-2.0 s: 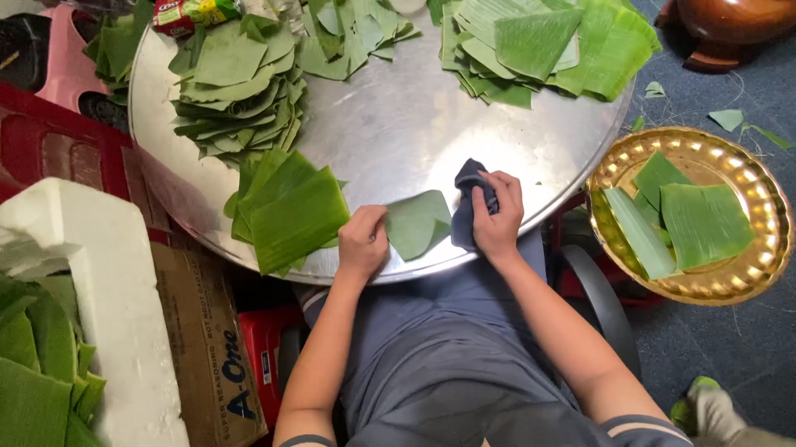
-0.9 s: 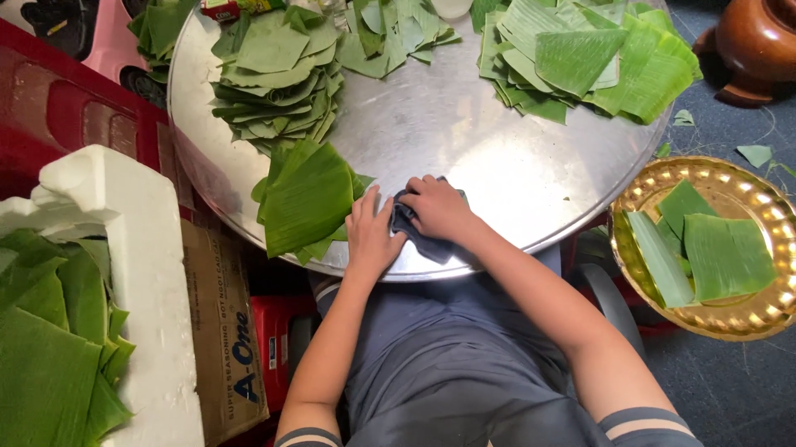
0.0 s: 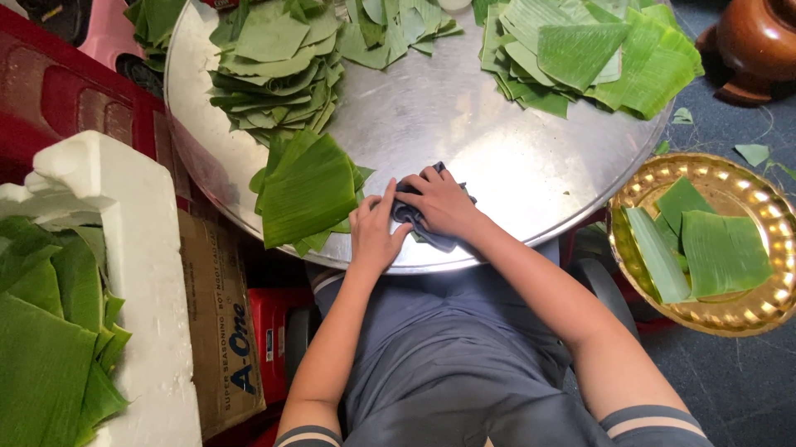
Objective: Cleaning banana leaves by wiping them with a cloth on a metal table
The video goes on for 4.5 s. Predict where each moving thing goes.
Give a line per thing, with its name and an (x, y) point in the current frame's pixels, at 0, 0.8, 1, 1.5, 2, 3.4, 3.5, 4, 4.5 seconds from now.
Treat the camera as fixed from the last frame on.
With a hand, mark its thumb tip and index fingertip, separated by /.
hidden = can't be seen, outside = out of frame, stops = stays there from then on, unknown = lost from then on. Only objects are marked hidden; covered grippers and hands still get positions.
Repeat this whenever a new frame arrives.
dark blue cloth: (425, 216) (429, 211) (436, 217) (445, 250) (459, 262) (454, 202) (457, 204) (475, 211) (489, 241)
small banana leaf piece: hidden (419, 229) (420, 228) (437, 216) (440, 218) (431, 220) (431, 221) (436, 218) (439, 220)
left hand: (410, 229)/(393, 181) (413, 230)/(393, 181) (418, 240)/(401, 185) (428, 245)/(402, 204) (437, 260)/(404, 189) (439, 258)/(399, 180) (439, 259)/(400, 181) (440, 258)/(407, 196) (416, 216)/(409, 203)
right hand: (420, 217)/(401, 196) (422, 215)/(410, 212) (429, 224)/(417, 222) (449, 263)/(435, 267) (451, 265)/(454, 275) (428, 213)/(430, 182) (435, 211)/(437, 180) (451, 220)/(447, 193) (472, 258)/(470, 255)

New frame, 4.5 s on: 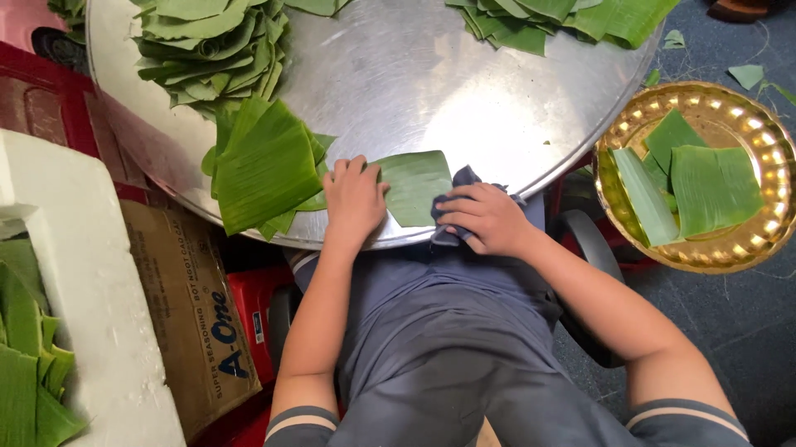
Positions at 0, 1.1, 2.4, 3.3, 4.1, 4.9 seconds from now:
dark blue cloth: (463, 206) (385, 195) (432, 161) (426, 166) (413, 191) (429, 137)
small banana leaf piece: (412, 187) (400, 169) (392, 187) (393, 185) (388, 173) (401, 181)
left hand: (385, 186)/(377, 171) (382, 236)/(392, 229) (383, 236)/(392, 234) (383, 235)/(390, 233) (380, 235)/(390, 233) (372, 229)/(384, 230)
right hand: (446, 227)/(444, 223) (365, 199)/(367, 192) (404, 168)/(382, 157) (409, 172)/(386, 166) (387, 202)/(373, 191) (430, 137)/(397, 129)

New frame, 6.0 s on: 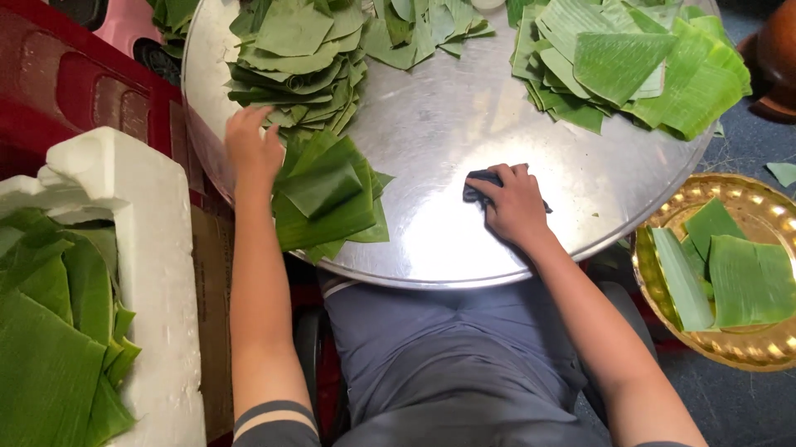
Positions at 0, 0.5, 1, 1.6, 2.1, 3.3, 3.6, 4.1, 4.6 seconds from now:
dark blue cloth: (490, 191) (490, 188) (557, 202) (441, 235) (449, 254) (437, 219) (498, 169) (455, 218) (439, 246)
square banana leaf piece: (294, 30) (295, 25) (479, 224) (475, 219) (476, 223) (485, 212) (470, 223) (463, 233) (481, 210)
left hand: (274, 126)/(270, 110) (281, 74)/(284, 74) (423, 242)/(422, 244) (410, 249)/(411, 236) (405, 252)/(412, 234) (451, 282)/(412, 221) (456, 277)/(411, 214) (453, 281)/(413, 218) (448, 279)/(413, 217)
right hand: (494, 200)/(470, 184) (493, 203)/(471, 179) (573, 182)/(570, 162) (435, 248)/(422, 232) (448, 272)/(430, 252) (435, 236)/(421, 212) (493, 175)/(484, 154) (471, 208)/(455, 181) (431, 246)/(417, 216)

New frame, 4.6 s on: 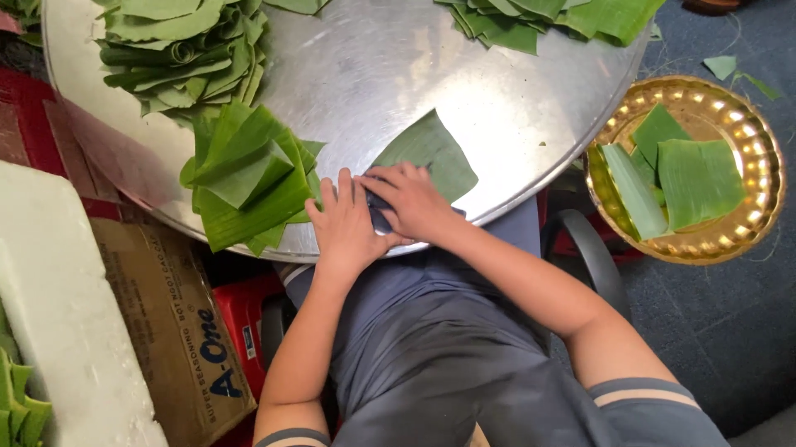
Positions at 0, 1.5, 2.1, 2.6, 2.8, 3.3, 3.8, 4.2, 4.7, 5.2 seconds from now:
dark blue cloth: (392, 209) (421, 125) (500, 76) (395, 190) (386, 199) (381, 205) (436, 187) (463, 179) (471, 171) (470, 173)
square banana leaf piece: (425, 161) (418, 173) (423, 181) (422, 169) (422, 168) (418, 167) (399, 175) (401, 174) (244, 154) (255, 157)
left hand: (407, 241)/(357, 182) (410, 243)/(396, 201) (397, 237)/(406, 229) (351, 180)/(354, 176) (346, 187)/(347, 181) (343, 184)/(348, 178) (355, 191)/(349, 181) (352, 188)/(351, 186) (186, 170)/(182, 167) (167, 89)/(155, 77)
right hand: (384, 210)/(361, 180) (415, 128)/(401, 103) (500, 30)/(488, 10) (380, 184)/(370, 162) (371, 206)/(354, 188) (364, 215)/(349, 199) (431, 190)/(422, 170) (456, 186)/(447, 164) (471, 164)/(468, 147) (469, 169)/(465, 150)

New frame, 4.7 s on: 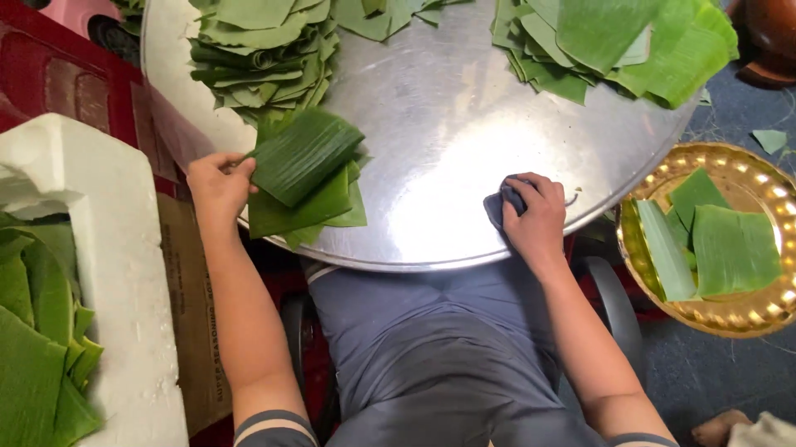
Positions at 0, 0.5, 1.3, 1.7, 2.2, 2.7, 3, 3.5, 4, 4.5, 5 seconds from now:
dark blue cloth: (507, 205) (507, 206) (508, 203) (524, 205) (439, 211) (410, 192) (419, 194) stops
pale banana leaf piece: (255, 11) (255, 11) outside (413, 150) (415, 187) (428, 204) (455, 199) (453, 201) (450, 198) (457, 196) (457, 197)
left hand: (250, 161)/(246, 157) (248, 88)/(241, 76) (237, 27)/(247, 27) (409, 199)/(407, 199) (432, 275)/(430, 260) (390, 214)/(392, 210) (404, 233)/(412, 226) (412, 223)/(394, 167) (396, 197)/(398, 190) (398, 217)/(393, 181) (402, 222)/(399, 175)
right hand: (508, 198)/(508, 182) (506, 202)/(505, 185) (508, 200)/(508, 184) (525, 191)/(531, 180) (428, 200)/(423, 184) (400, 192)/(395, 174) (402, 201)/(390, 181) (407, 206)/(402, 175) (408, 203)/(404, 181) stops

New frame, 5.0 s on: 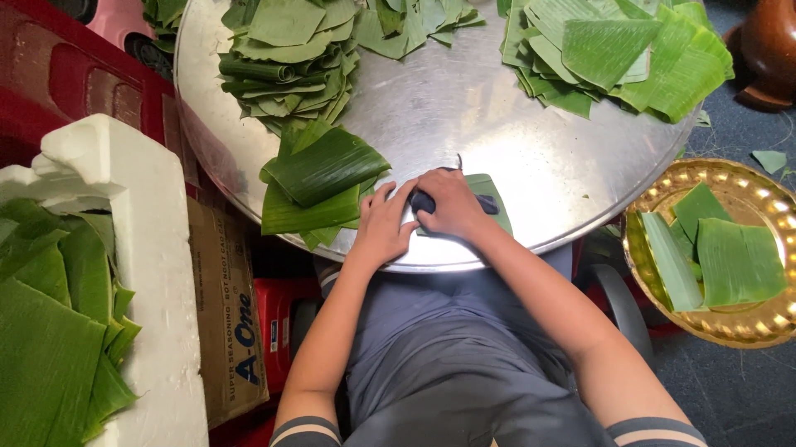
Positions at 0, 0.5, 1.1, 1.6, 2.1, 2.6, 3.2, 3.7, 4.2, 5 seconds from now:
dark blue cloth: (433, 202) (438, 200) (448, 225) (436, 207) (482, 184) (467, 183) (502, 205) (459, 228) (454, 210) (496, 208)
pale banana leaf piece: (470, 204) (469, 203) (461, 203) (472, 204) (447, 208) (442, 209) (450, 212) (453, 208) (442, 215) (454, 214)
left hand: (417, 227)/(415, 181) (419, 229)/(401, 171) (425, 251)/(406, 170) (427, 242)/(405, 180) (430, 245)/(393, 178) (432, 247)/(392, 174) (429, 249)/(395, 176) (429, 251)/(399, 179) (429, 251)/(396, 177) (429, 248)/(414, 203)
right hand: (420, 214)/(417, 193) (425, 223)/(423, 206) (434, 251)/(432, 240) (430, 208)/(418, 184) (470, 176)/(471, 158) (456, 181)/(457, 159) (492, 202)/(493, 179) (451, 242)/(433, 223) (447, 211)/(436, 186) (485, 210)/(479, 177)

